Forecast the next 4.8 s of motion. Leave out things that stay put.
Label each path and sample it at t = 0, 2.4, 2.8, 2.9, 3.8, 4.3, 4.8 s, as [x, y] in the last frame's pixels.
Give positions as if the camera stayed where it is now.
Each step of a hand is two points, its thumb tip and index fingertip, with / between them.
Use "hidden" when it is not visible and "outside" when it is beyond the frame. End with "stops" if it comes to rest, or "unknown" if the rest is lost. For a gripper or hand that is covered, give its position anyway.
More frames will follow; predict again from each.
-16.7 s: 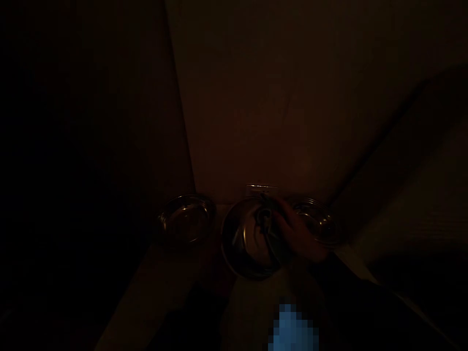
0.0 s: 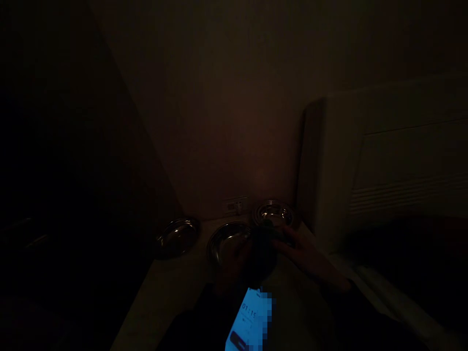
dark cloth: [262, 252] [267, 280] [269, 248] [269, 238] [223, 256] [222, 260] [230, 245]
left hand: [253, 240]/[256, 238] [257, 261]/[257, 249] [207, 237]/[208, 240] [202, 240]/[205, 244] [207, 245]/[212, 239] stops
right hand: [272, 239]/[269, 233] [270, 264]/[263, 251] [276, 233]/[272, 224] [272, 229]/[270, 219] [219, 263]/[215, 260] [219, 266]/[214, 271] [226, 246]/[226, 247]

